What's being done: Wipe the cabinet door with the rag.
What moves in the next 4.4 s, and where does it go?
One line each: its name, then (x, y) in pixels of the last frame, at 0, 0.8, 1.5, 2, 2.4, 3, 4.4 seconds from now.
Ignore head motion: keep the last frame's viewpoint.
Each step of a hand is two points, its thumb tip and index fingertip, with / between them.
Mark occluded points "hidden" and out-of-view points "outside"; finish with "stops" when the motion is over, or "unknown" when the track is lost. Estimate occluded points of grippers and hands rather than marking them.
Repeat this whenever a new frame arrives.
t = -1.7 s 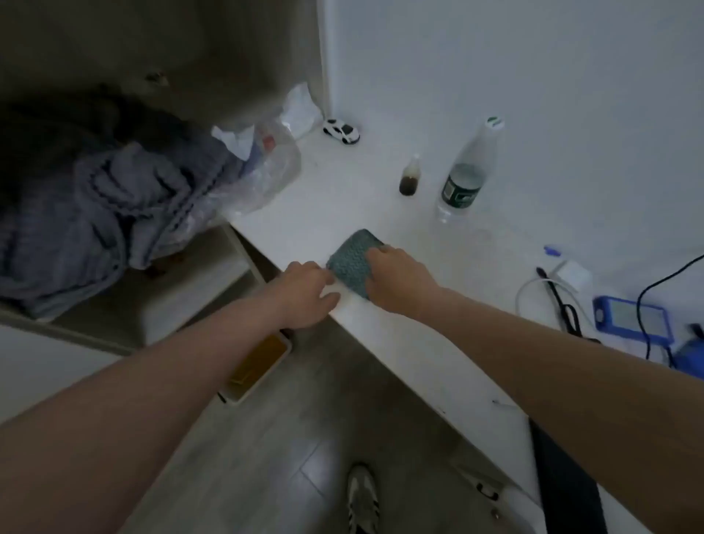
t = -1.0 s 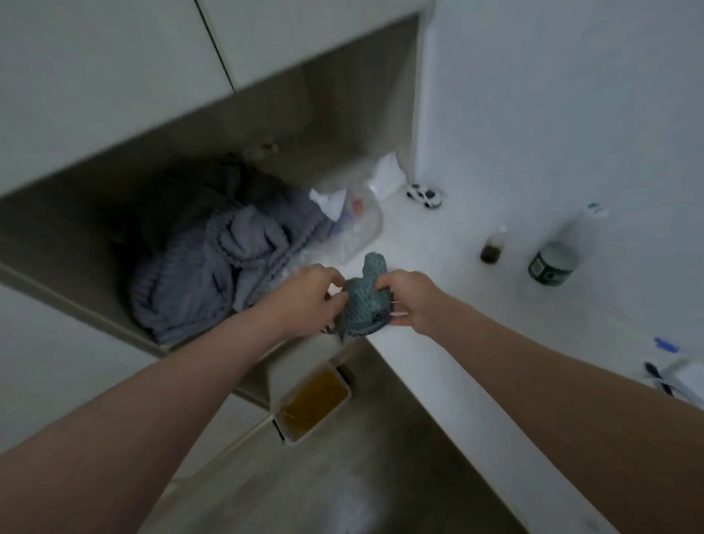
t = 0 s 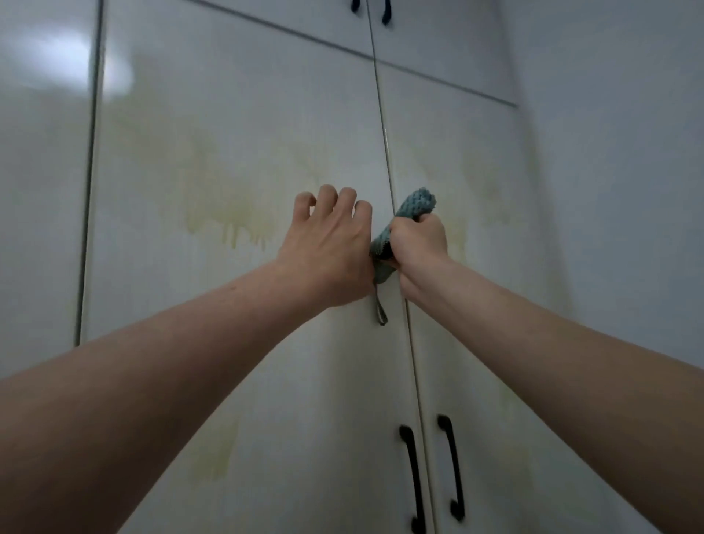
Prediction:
green rag: (398, 229) (421, 111) (433, 111) (414, 136) (449, 146) (416, 119) (237, 76)
left hand: (373, 253)/(358, 212) (389, 158)/(361, 110) (391, 169)/(355, 129) (390, 167)/(356, 123) (402, 186)/(373, 151) (407, 197)/(379, 158) (108, 170)/(86, 123)
right hand: (395, 230)/(399, 216) (410, 122)/(407, 108) (426, 121)/(437, 106) (412, 146)/(416, 124) (445, 153)/(451, 139) (420, 137)/(415, 116) (223, 109)/(219, 76)

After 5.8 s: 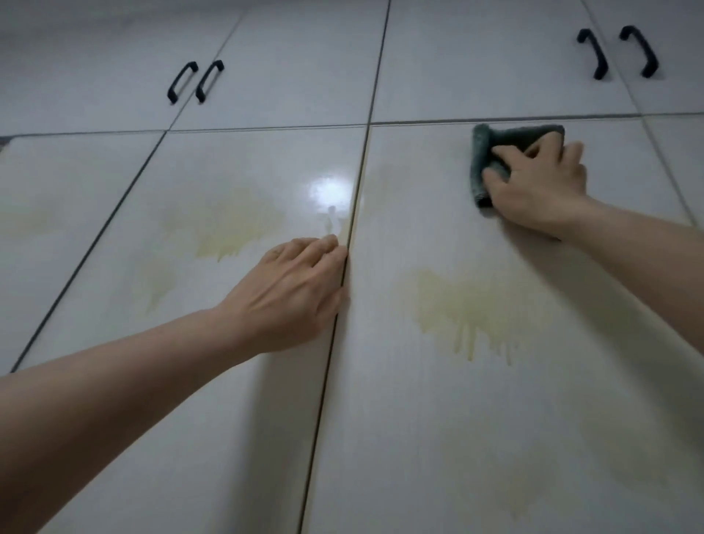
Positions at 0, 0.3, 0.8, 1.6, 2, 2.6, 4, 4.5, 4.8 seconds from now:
green rag: (508, 154) (345, 230) (288, 225) (460, 145) (221, 216) (249, 182) (216, 171) (252, 180) (120, 218)
left hand: (340, 291)/(335, 260) (327, 299)/(330, 255) (219, 270)/(223, 228) (262, 276)/(275, 224) (142, 257)/(110, 228) (112, 281)/(99, 246) (68, 297)/(90, 259) (52, 302)/(85, 273) (22, 298)/(58, 281)
right hand: (490, 166)/(498, 150) (345, 238)/(337, 211) (288, 223)/(288, 205) (446, 165)/(451, 156) (223, 222)/(216, 200) (241, 190)/(254, 171) (207, 194)/(216, 179) (240, 198)/(258, 190) (112, 226)/(129, 203)

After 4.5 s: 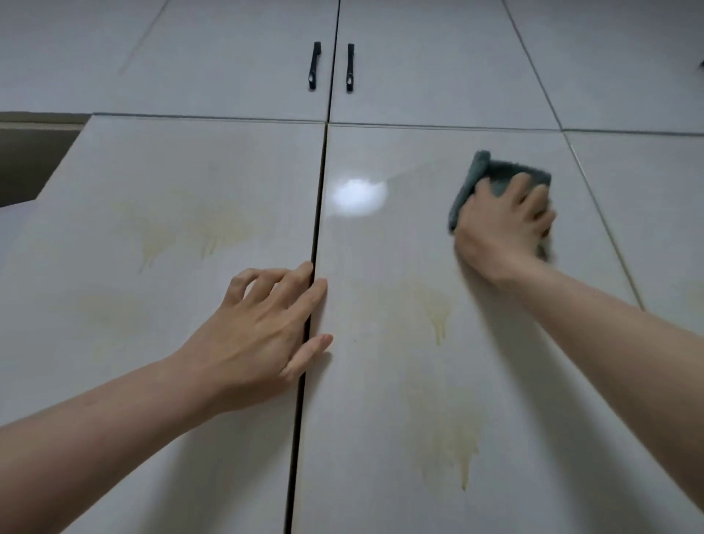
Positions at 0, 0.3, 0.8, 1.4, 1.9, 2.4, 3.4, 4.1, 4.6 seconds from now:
green rag: (493, 185) (333, 226) (303, 183) (223, 205) (153, 218) (80, 237) (61, 235) (169, 148) (26, 201)
left hand: (321, 335)/(311, 294) (294, 334)/(286, 307) (219, 330)/(219, 300) (72, 295)/(38, 270) (45, 310)/outside (41, 315)/outside (32, 323)/outside outside outside
right hand: (479, 205)/(487, 196) (336, 237)/(335, 208) (306, 192)/(308, 171) (224, 214)/(214, 188) (152, 225)/(145, 197) (78, 246)/(75, 214) (51, 253)/(60, 226) (158, 161)/(178, 148) (7, 218)/(4, 193)

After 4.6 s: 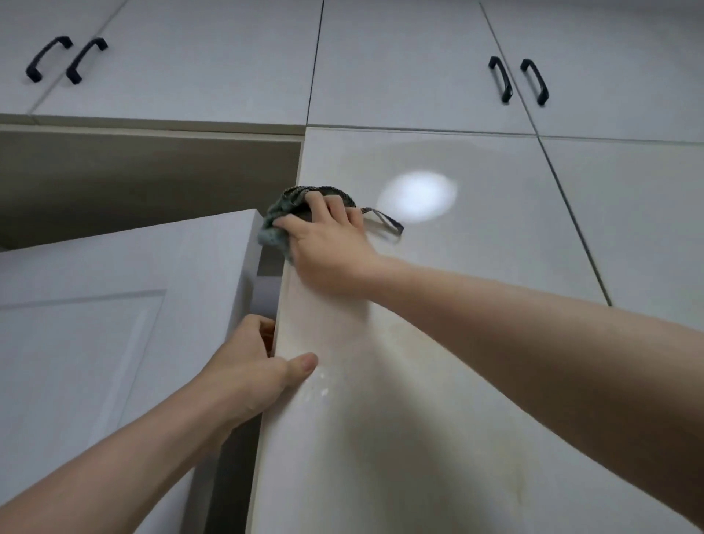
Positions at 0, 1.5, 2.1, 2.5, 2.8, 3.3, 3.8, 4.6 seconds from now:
green rag: (297, 215) (327, 448) (334, 298) (372, 302) (388, 516) (471, 432) (509, 383) (551, 492)
left hand: (319, 354)/(287, 331) (299, 533)/(273, 477) outside/(274, 472) outside/(281, 495) outside/(267, 485) (436, 482)/(360, 375) (458, 461)/(386, 357) (520, 467)/(469, 354)
right hand: (286, 232)/(272, 207) (340, 463)/(320, 410) (342, 306)/(338, 278) (376, 311)/(368, 289) (411, 528)/(390, 503) (489, 448)/(468, 418) (521, 392)/(502, 370) (571, 510)/(548, 483)

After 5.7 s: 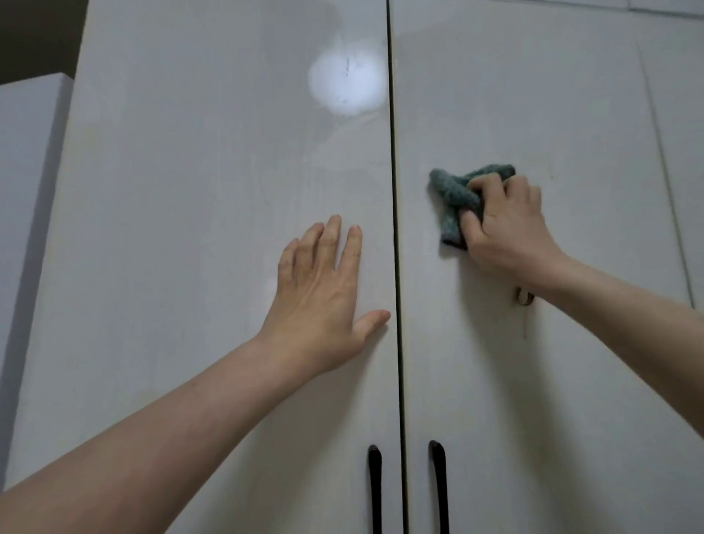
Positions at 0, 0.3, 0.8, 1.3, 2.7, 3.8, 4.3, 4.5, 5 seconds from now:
green rag: (464, 198) (415, 290) (427, 288) (451, 292) (480, 306) (601, 225) (649, 227) outside outside
left hand: (388, 300)/(352, 213) (405, 311)/(370, 223) (411, 307)/(377, 219) (436, 308)/(398, 215) (452, 314)/(436, 220) (594, 324)/(561, 228) (654, 323)/(617, 231) (677, 325)/(642, 234) outside/(692, 205)
right hand: (465, 210)/(471, 185) (421, 308)/(418, 281) (430, 309)/(425, 267) (445, 318)/(433, 283) (480, 325)/(476, 286) (605, 241)/(600, 205) (660, 244)/(645, 216) (702, 268)/(694, 232) outside

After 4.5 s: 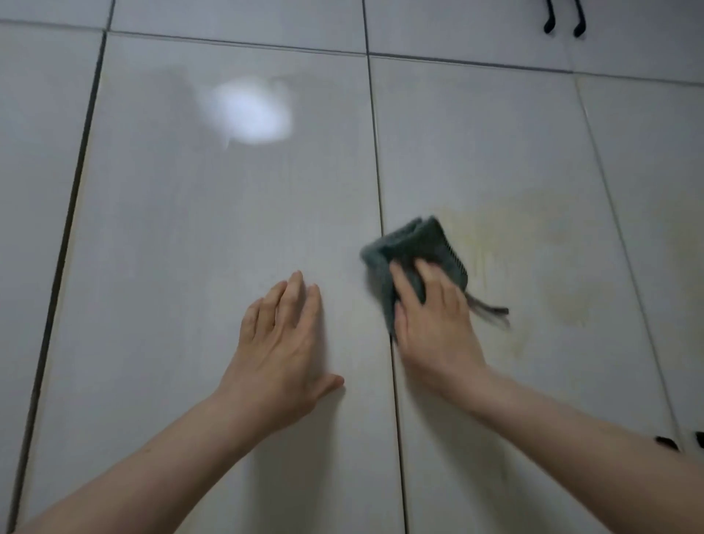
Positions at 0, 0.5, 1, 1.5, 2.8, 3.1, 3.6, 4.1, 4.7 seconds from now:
green rag: (414, 264) (490, 235) (498, 212) (474, 223) (445, 321) (520, 289) (508, 222) (499, 260) (522, 305)
left hand: (348, 363)/(310, 272) (412, 319)/(371, 241) (410, 330)/(367, 241) (411, 328)/(364, 241) (408, 325)/(360, 243) (407, 328)/(363, 246) (448, 333)/(419, 250) (484, 333)/(456, 238) (476, 340)/(455, 245)
right hand: (403, 301)/(404, 264) (479, 242)/(492, 234) (478, 231)/(485, 202) (462, 241)/(464, 209) (443, 351)/(441, 316) (502, 313)/(506, 284) (493, 243)/(495, 232) (485, 289)/(478, 262) (519, 335)/(511, 304)

